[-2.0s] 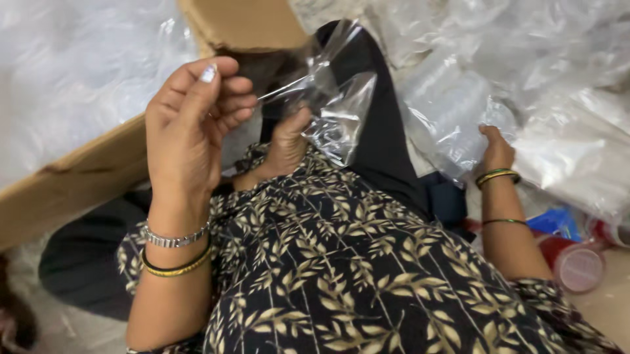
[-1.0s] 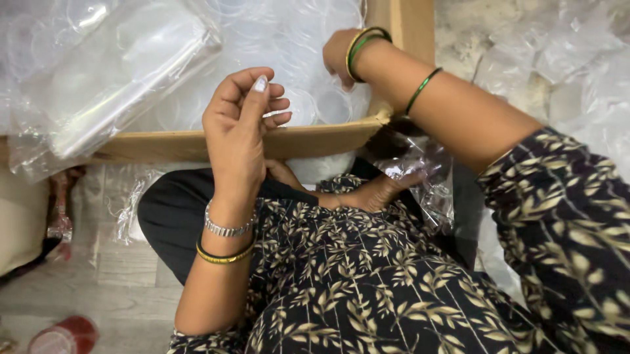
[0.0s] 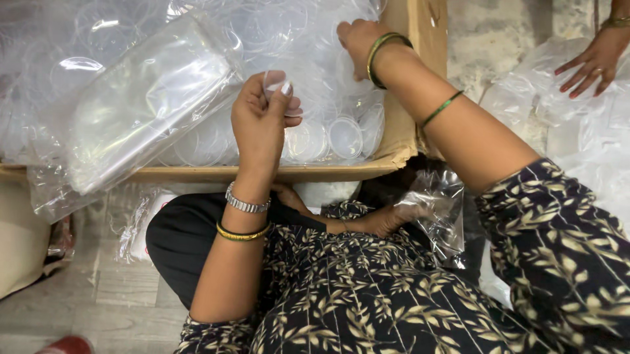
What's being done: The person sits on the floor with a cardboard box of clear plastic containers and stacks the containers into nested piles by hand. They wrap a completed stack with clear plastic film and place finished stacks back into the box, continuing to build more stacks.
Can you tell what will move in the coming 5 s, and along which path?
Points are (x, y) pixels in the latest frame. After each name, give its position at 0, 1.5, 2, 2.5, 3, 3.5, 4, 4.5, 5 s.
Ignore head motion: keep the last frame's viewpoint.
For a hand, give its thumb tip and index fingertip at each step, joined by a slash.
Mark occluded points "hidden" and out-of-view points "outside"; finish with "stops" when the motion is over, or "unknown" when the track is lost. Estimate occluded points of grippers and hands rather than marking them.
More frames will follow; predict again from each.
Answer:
stack of clear round plastic lids: (282, 90) (289, 107) (286, 102) (274, 77) (291, 90) (273, 86) (275, 89) (277, 86) (278, 93)
left hand: (285, 87)/(281, 79) (307, 99)/(301, 88) (297, 93)/(288, 70) (275, 87)/(238, 47) (289, 100)/(270, 66) (270, 97)/(254, 65) (276, 90)/(259, 67) (274, 90)/(261, 66) (226, 71)/(281, 63)
right hand: (357, 76)/(347, 45) (360, 75)/(365, 55) (360, 64)/(373, 41) (335, 92)/(324, 55) (327, 59)/(326, 36) (349, 54)/(370, 29) (338, 36)/(348, 18) (310, 40)/(305, 18) (291, 112)/(295, 38)

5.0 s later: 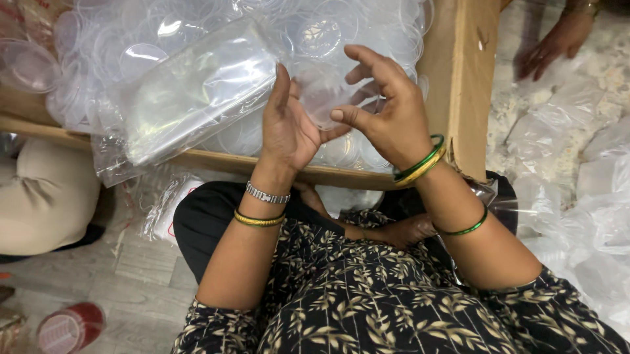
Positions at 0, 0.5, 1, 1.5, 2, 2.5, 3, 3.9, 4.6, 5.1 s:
stack of clear round plastic lids: (321, 96) (337, 111) (337, 111) (338, 115) (338, 119) (341, 123) (341, 121) (340, 124) (342, 121) (344, 114)
left hand: (276, 70)/(325, 69) (317, 85)/(336, 85) (317, 94)/(337, 83) (316, 98)/(335, 84) (326, 96)/(334, 88) (333, 101)/(342, 95) (334, 100)/(340, 92) (325, 98)/(329, 93) (348, 112)/(341, 96) (344, 112)/(338, 95)
right hand: (332, 115)/(347, 46) (343, 123)/(353, 76) (346, 124)/(356, 83) (343, 124)/(353, 85) (340, 129)/(350, 88) (341, 136)/(352, 92) (343, 130)/(352, 92) (369, 151)/(362, 98) (366, 51)/(372, 39) (383, 25)/(383, 7)

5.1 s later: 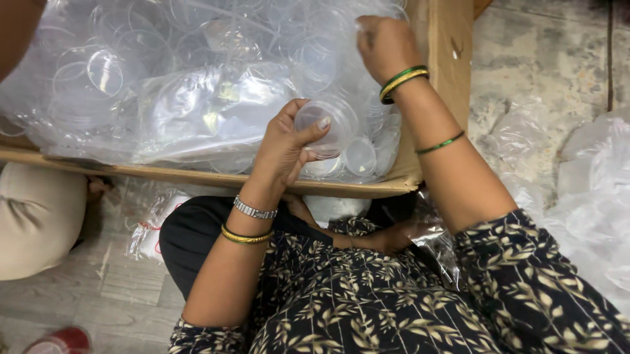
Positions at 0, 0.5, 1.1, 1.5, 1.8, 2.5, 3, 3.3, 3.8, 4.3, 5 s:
stack of clear round plastic lids: (326, 125) (307, 115) (327, 122) (306, 111) (302, 114) (311, 116) (317, 119) (303, 111) (275, 103) (292, 102) (292, 103)
left hand: (326, 123)/(320, 106) (317, 106)/(305, 98) (324, 116)/(313, 93) (310, 104)/(303, 92) (310, 106)/(303, 94) (311, 110)/(309, 93) (319, 112)/(316, 92) (306, 106)/(300, 78) (265, 100)/(258, 81) (290, 102)/(277, 74) (301, 102)/(281, 83)
right hand: (361, 36)/(360, 19) (340, 52)/(341, 46) (353, 107)/(352, 57) (340, 73)/(314, 41) (366, 63)/(372, 58) (393, 72)/(387, 72) (367, 74)/(364, 77) (351, 73)/(354, 85) (337, 67)/(343, 63) (332, 47)/(339, 42) (331, 80)/(318, 53)

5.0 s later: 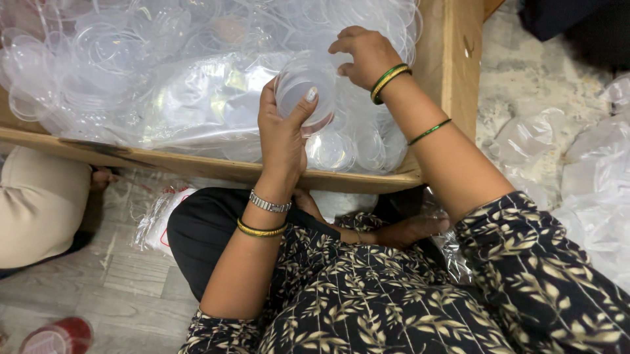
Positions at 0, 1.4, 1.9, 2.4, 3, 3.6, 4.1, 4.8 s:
stack of clear round plastic lids: (305, 96) (333, 108) (301, 95) (293, 90) (322, 103) (323, 110) (341, 147) (376, 221)
left hand: (315, 95)/(295, 76) (339, 126)/(321, 78) (313, 104)/(285, 70) (305, 99)/(277, 71) (341, 132)/(312, 89) (342, 133)/(311, 88) (347, 175)/(322, 117) (325, 213)/(365, 182)
right hand: (340, 77)/(329, 50) (382, 75)/(399, 62) (375, 73)/(381, 60) (356, 81)/(353, 39) (355, 92)/(348, 72) (384, 87)/(381, 58) (400, 107)/(425, 43) (381, 253)/(406, 190)

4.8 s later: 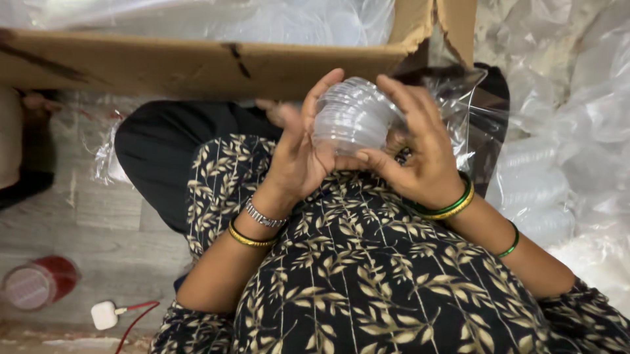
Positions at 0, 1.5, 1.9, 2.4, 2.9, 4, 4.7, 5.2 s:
stack of clear round plastic lids: (354, 118) (364, 167) (371, 157) (372, 142) (384, 128) (365, 132) (361, 130) (364, 117)
left hand: (290, 107)/(341, 74) (343, 164)/(370, 99) (339, 169)/(367, 82) (339, 158)/(367, 58) (345, 152)/(373, 36) (337, 97)/(370, 79) (329, 111)/(363, 97) (334, 97)/(384, 98)
right hand: (361, 154)/(389, 78) (387, 177)/(384, 158) (401, 159)/(410, 131) (396, 155)/(410, 126) (414, 148)/(408, 129) (393, 127)/(397, 120) (465, 128)/(467, 125) (528, 194)/(527, 188)

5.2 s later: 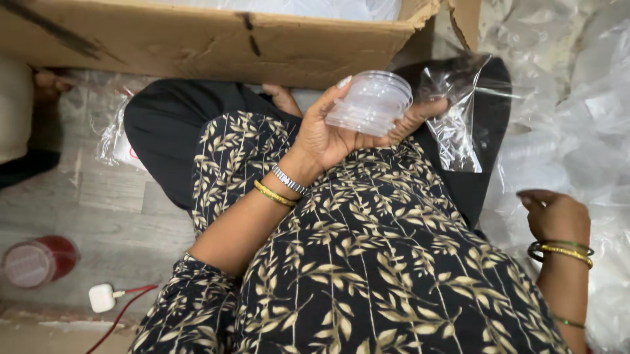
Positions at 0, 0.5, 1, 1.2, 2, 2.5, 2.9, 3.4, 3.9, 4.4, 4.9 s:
stack of clear round plastic lids: (369, 103) (316, 109) (298, 31) (302, 19) (351, 28) outside outside outside outside outside outside
left hand: (340, 81)/(388, 85) (288, 87)/(312, 74) (223, 9)/outside outside (348, 26)/outside outside outside outside outside outside outside
right hand: (528, 191)/(527, 185) (318, 160)/(307, 88) (377, 14)/(369, 8) outside (346, 64)/outside outside (360, 7)/outside outside outside outside outside

